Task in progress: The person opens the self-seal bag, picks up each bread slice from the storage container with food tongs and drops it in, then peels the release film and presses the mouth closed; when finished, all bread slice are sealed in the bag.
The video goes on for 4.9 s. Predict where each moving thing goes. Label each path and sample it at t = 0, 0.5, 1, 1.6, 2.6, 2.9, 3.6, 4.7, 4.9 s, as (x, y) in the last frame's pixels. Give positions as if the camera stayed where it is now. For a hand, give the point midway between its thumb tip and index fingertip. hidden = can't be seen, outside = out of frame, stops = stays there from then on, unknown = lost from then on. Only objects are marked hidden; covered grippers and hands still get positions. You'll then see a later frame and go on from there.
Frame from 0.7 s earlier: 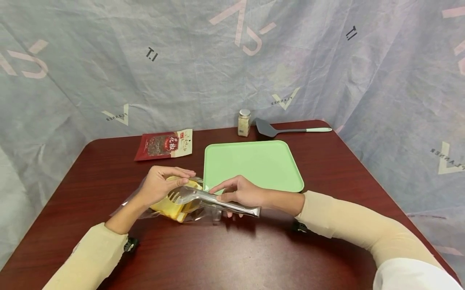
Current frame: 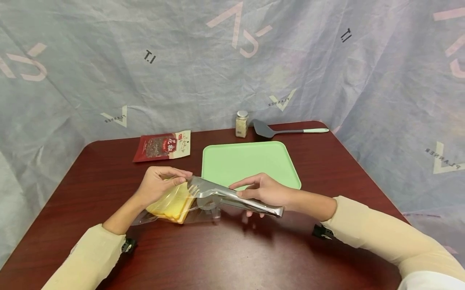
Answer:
metal food tongs: (232, 198) (257, 193) (281, 184) (310, 158) (314, 157) (314, 160) (314, 164) (317, 162) (317, 162)
left hand: (189, 179) (185, 175) (178, 173) (174, 172) (184, 180) (184, 181) (191, 190) (204, 181) (204, 181)
right hand: (236, 192) (263, 189) (287, 180) (315, 157) (318, 154) (315, 156) (314, 163) (211, 235) (208, 240)

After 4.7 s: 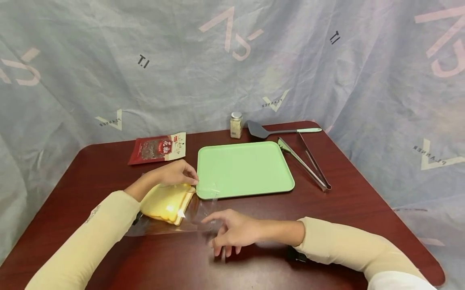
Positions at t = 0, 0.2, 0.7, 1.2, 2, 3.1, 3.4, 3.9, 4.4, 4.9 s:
clear self-seal bag with bread: (172, 205) (172, 204) (170, 205) (170, 202) (189, 184) (201, 171) (186, 168) (144, 164) (137, 187) (144, 195)
yellow bread slice: (167, 202) (167, 202) (166, 202) (165, 198) (181, 190) (198, 181) (184, 177) (139, 173) (131, 191) (137, 198)
left hand: (200, 183) (199, 183) (199, 184) (197, 174) (178, 148) (168, 142) (150, 136) (112, 126) (153, 147) (166, 166)
right hand: (207, 235) (204, 240) (198, 247) (205, 241) (239, 187) (243, 150) (228, 148) (183, 171) (171, 203) (185, 221)

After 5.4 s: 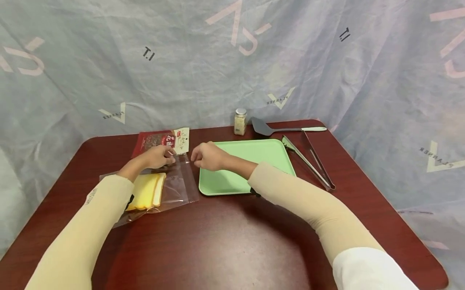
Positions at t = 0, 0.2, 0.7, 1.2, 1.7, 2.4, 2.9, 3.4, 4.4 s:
left hand: (178, 158) (183, 156) (184, 155) (172, 165) (165, 186) (171, 176) (184, 170) stops
right hand: (196, 163) (193, 154) (188, 156) (188, 156) (190, 160) stops

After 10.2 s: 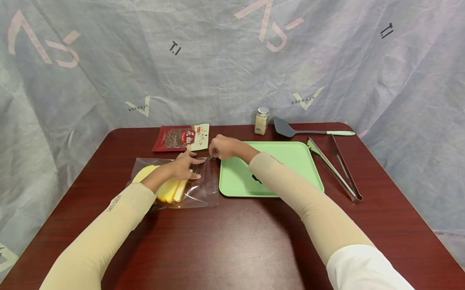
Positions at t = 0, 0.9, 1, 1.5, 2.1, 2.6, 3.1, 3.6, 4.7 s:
thin clear release film strip: hidden hidden hidden (214, 175) (216, 170) (223, 170) (240, 192) (308, 207) (340, 187)
right hand: (215, 156) (220, 154) (220, 155) (219, 153) (227, 151) (236, 164) (263, 190) (328, 196) (331, 144)

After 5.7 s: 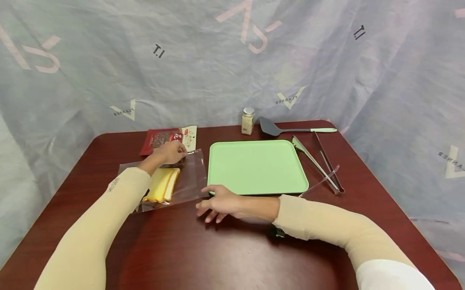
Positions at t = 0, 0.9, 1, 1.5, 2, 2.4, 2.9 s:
left hand: (189, 155) (187, 152) (187, 152) (186, 151) (186, 151) (186, 150) (180, 139)
right hand: (202, 201) (193, 199) (192, 197) (193, 198) (196, 197) (197, 195) (209, 187)

